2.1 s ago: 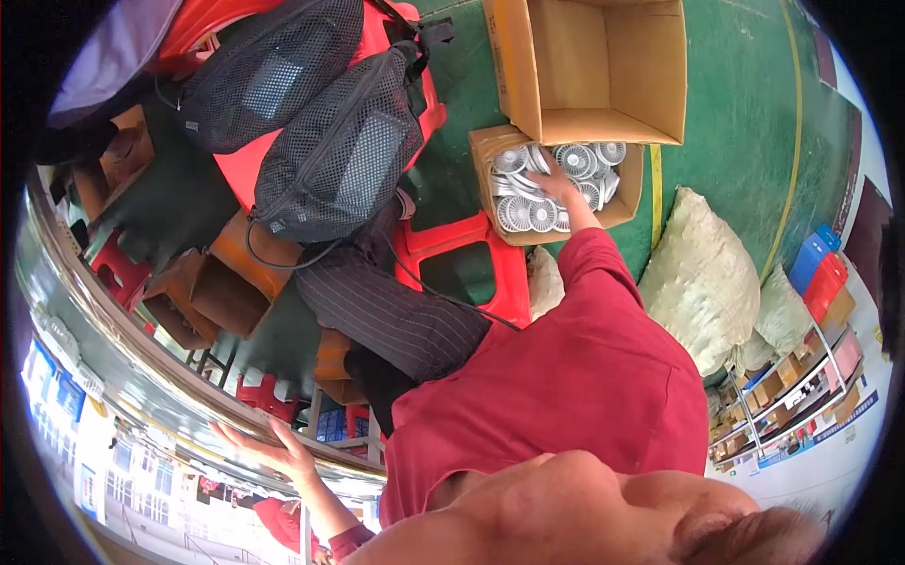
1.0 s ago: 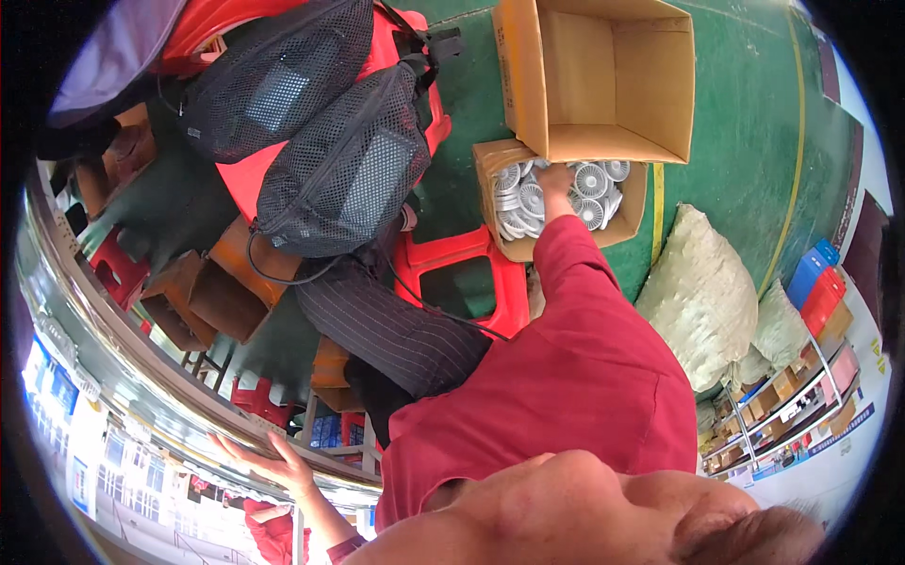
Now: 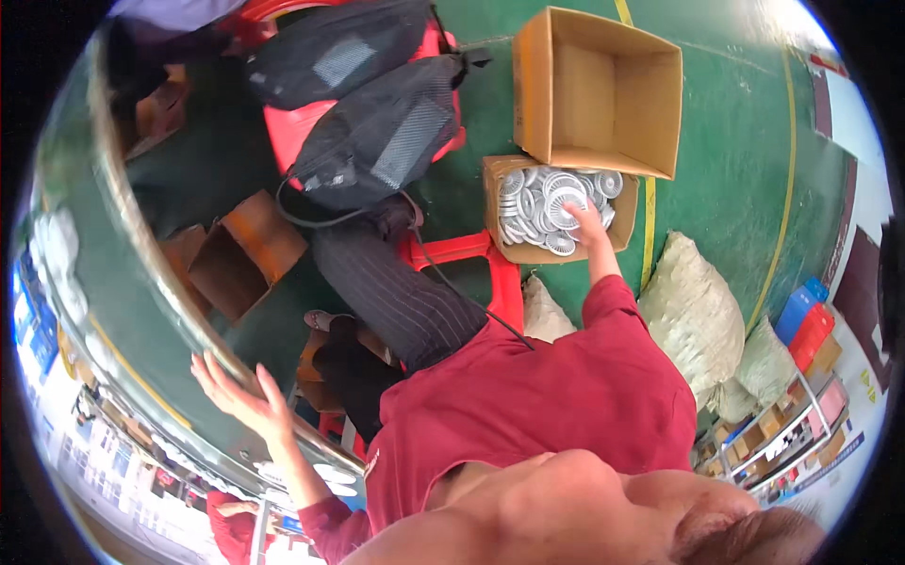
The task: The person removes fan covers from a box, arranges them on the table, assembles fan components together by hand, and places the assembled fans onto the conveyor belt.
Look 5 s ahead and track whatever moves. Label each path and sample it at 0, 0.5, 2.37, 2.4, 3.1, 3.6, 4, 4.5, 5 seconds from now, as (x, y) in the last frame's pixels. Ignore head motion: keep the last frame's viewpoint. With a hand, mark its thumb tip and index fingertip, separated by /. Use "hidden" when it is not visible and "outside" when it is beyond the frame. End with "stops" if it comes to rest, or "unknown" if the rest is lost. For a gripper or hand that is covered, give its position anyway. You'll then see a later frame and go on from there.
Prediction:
stack of white fan covers: (564, 201) (385, 185) (230, 439) (229, 433) (275, 463) stops
white fan head: hidden (289, 462) (298, 478) (295, 471) (283, 523) (282, 536) (281, 556) (282, 539) (198, 496)
left hand: (255, 366)/(204, 354) (265, 340)/(215, 328) (295, 462)/(288, 461) (296, 454)/(287, 455) (283, 498)/(268, 489) (286, 505)/(273, 490) (286, 525)/(277, 520) (276, 511)/(273, 515) (271, 483)/(268, 490)
right hand: (561, 205)/(565, 195) (442, 243)/(384, 144) (213, 437)/(197, 438) (214, 431)/(199, 432) (280, 497)/(260, 516) (292, 507)/(273, 510) (275, 511)/(275, 506) (275, 503)/(263, 498) (215, 440)/(200, 447)

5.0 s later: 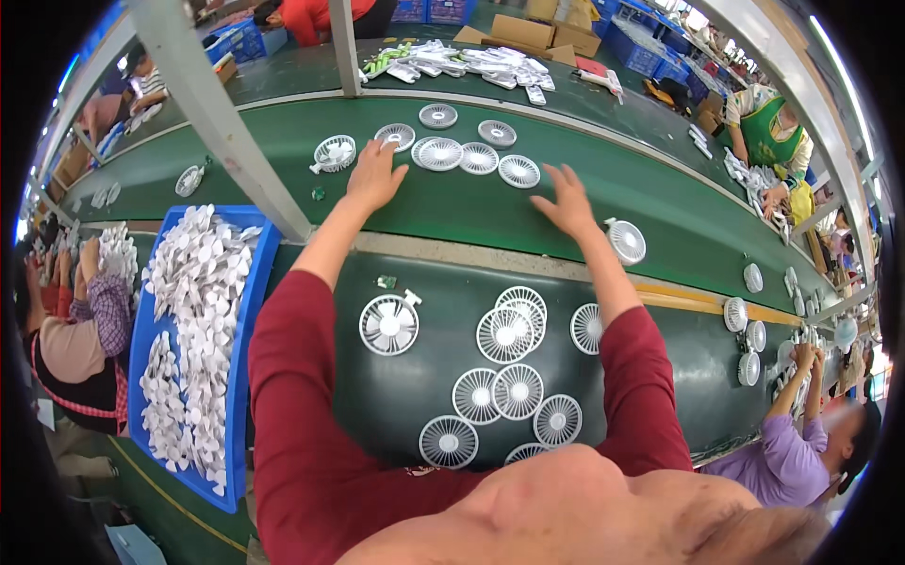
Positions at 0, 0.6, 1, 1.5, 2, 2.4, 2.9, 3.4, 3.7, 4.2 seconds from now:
white fan head: (335, 153) (335, 153) (335, 153) (335, 153) (335, 153) (335, 153) (335, 153) (335, 153) (431, 143) (444, 145)
stack of white fan covers: (519, 171) (519, 133) (496, 160) (453, 149) (461, 167) (504, 177) (525, 229) (523, 301) (540, 294) (540, 294)
stack of white fan covers: (394, 137) (436, 107) (466, 121) (442, 114) (419, 104) (444, 109) (474, 240) (471, 340) stops
round white fan cover: hidden hidden hidden hidden hidden hidden hidden hidden (515, 277) (509, 247)
left hand: (401, 168)/(391, 142) (449, 112)/(428, 96) (464, 136)/(457, 115) (441, 128)/(427, 111) (444, 113)/(426, 96) (448, 121)/(442, 111) (458, 252)/(471, 228) (427, 181)/(417, 199) (426, 157)/(409, 158) (428, 139)/(410, 141)
right hand: (532, 199)/(544, 167) (508, 144)/(524, 125) (484, 184)/(489, 148) (447, 179)/(447, 128) (470, 194)/(453, 143) (505, 208)/(493, 157) (514, 264)/(508, 202) (511, 333)/(498, 294) (508, 299)/(500, 272) (503, 260)/(503, 241)

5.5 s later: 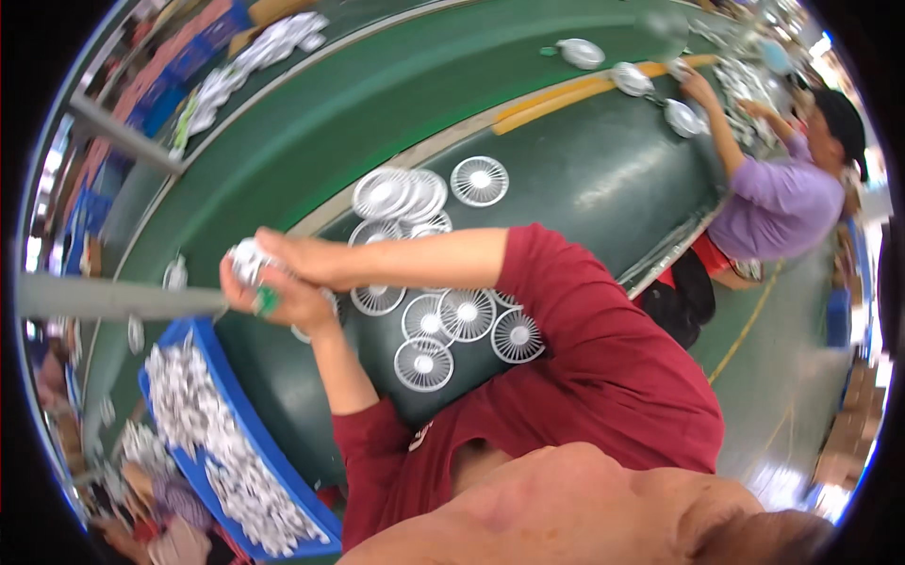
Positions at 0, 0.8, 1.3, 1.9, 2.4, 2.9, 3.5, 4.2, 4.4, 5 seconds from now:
white fan head: (318, 314) (318, 314) (318, 314) (318, 314) (318, 314) (318, 314) (318, 314) (302, 331) (290, 310) (271, 280)
white fan head: (252, 263) (258, 261) (239, 281) (395, 118) stops
white fan head: hidden (157, 332) (157, 332) (187, 278) (231, 235) (261, 279) (225, 314) (340, 169) stops
round white fan cover: (257, 257) (274, 238) (262, 237) hidden hidden hidden hidden hidden hidden hidden
round white fan cover: hidden hidden hidden (382, 203) (388, 203) (290, 229) (261, 242) hidden hidden hidden
round white fan cover: hidden hidden hidden hidden hidden hidden hidden (383, 226) (387, 215) (301, 241)
left hand: (262, 263)/(223, 262) (274, 252)/(232, 251) (269, 257)/(234, 256) (190, 247)/(173, 235) (222, 233)/(218, 236) (258, 233)/(273, 204) (267, 257)/(235, 253) (297, 309)/(289, 305) (280, 286)/(276, 283) (271, 240)/(293, 209)
right hand: (256, 234)/(244, 268) (286, 198)/(268, 228) (270, 237)/(260, 222) (389, 218)/(364, 184) (399, 218)/(375, 202) (297, 220)/(258, 207) (279, 231)/(264, 224) (394, 235)/(361, 201) (390, 228)/(371, 211) (303, 235)/(276, 228)

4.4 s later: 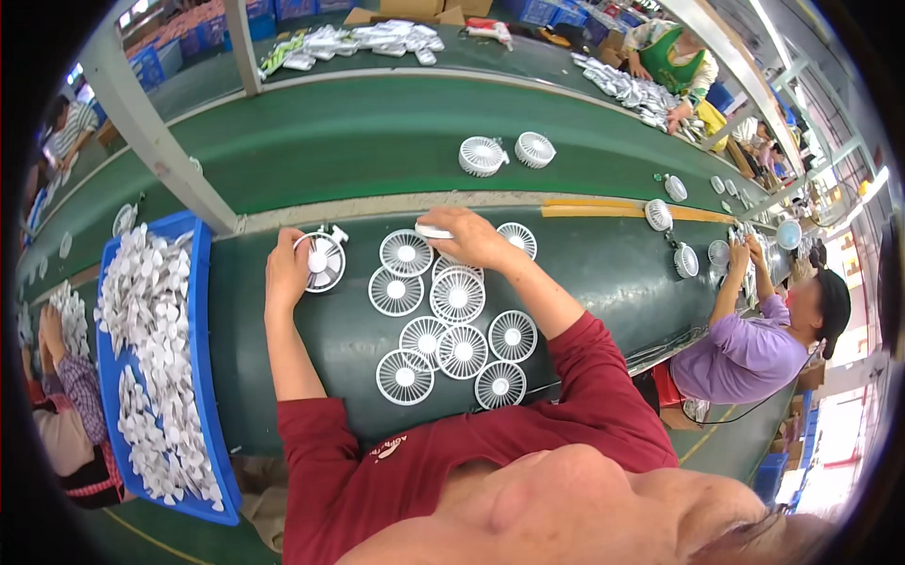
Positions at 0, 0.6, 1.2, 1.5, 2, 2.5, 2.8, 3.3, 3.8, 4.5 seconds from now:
white fan head: (320, 261) (361, 215) (331, 196) (371, 156) (448, 152) stops
white fan head: (106, 239) (106, 239) (106, 239) (106, 239) (218, 170) (278, 176) (320, 178) (358, 216) (351, 209) (442, 165)
round white fan cover: (434, 232) (364, 209) (330, 198) hidden hidden hidden hidden hidden hidden hidden
round white fan cover: hidden hidden hidden hidden (463, 246) (471, 215) (445, 189) (386, 199) (383, 186) hidden
left hand: (302, 241)/(298, 236) (326, 194)/(359, 181) (297, 208)/(290, 185) (333, 192)/(317, 179) (250, 143)/(225, 139) (279, 153)/(273, 162) (320, 161)/(310, 166) (355, 181)/(382, 169) (351, 180)/(367, 173) (358, 197)/(339, 182)
right hand: (430, 244)/(422, 221) (368, 206)/(350, 184) (323, 219)/(318, 175) (368, 163)/(379, 137) (465, 274)/(454, 227) (474, 228)/(463, 209) (442, 191)/(437, 176) (395, 196)/(382, 163) (381, 213)/(374, 166) (450, 181)/(459, 144)

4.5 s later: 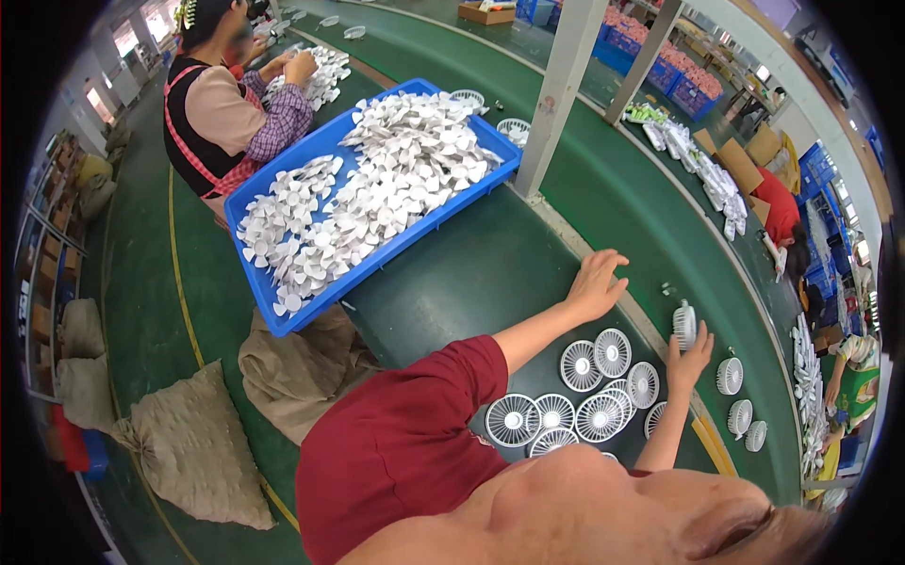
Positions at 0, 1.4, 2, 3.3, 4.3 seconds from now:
white fan head: (684, 326) (750, 433) stops
white fan head: (515, 133) (515, 133) (581, 196) (650, 288) (745, 374)
white fan head: (467, 102) (467, 102) (467, 102) (467, 102) (619, 217)
round white fan cover: (642, 384) (655, 318) (642, 327) (639, 286) hidden
round white fan cover: hidden (610, 351) (610, 351) (610, 351) (660, 315)
left hand: (622, 283)/(621, 260) (605, 209)/(606, 187) (575, 185)/(570, 178) (626, 268)/(620, 254) (594, 190)/(588, 185)
right hand: (670, 338)/(700, 322) (658, 310)/(665, 288) (632, 336)/(656, 310) (642, 282)/(656, 267) (679, 308)/(666, 291)

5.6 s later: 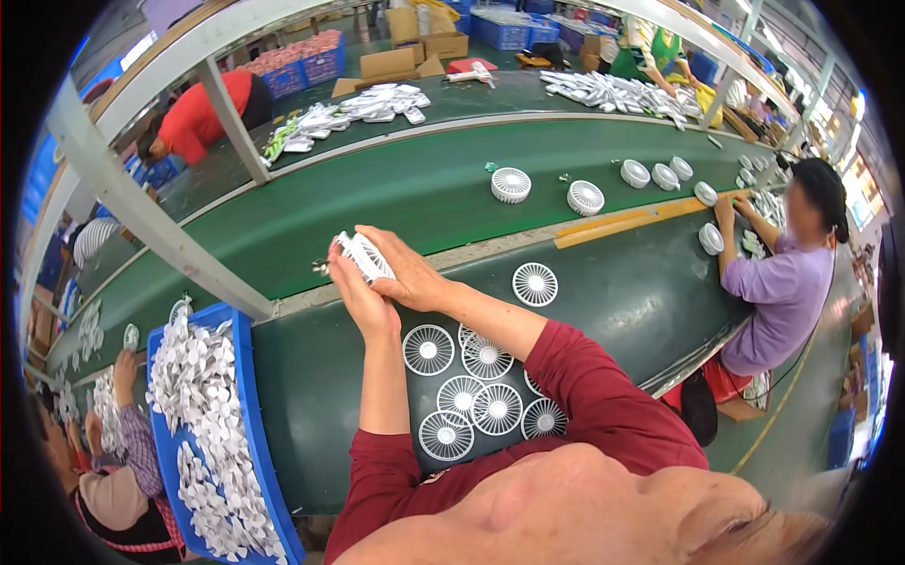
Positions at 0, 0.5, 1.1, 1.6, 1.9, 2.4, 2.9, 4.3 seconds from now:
white fan head: (362, 258) (367, 261) (408, 216) stops
left hand: (335, 259)/(337, 238) (358, 266)/(331, 247) (383, 278)/(376, 266) (404, 275)/(399, 264) (405, 272)/(398, 259) (407, 273)/(400, 259) stops
right hand: (366, 286)/(363, 226) (379, 264)/(354, 242) (412, 231)/(403, 216) (664, 370)/(688, 378) (589, 379)/(584, 325) (506, 386)/(468, 359) (485, 358)/(480, 386) (477, 262)/(467, 251)

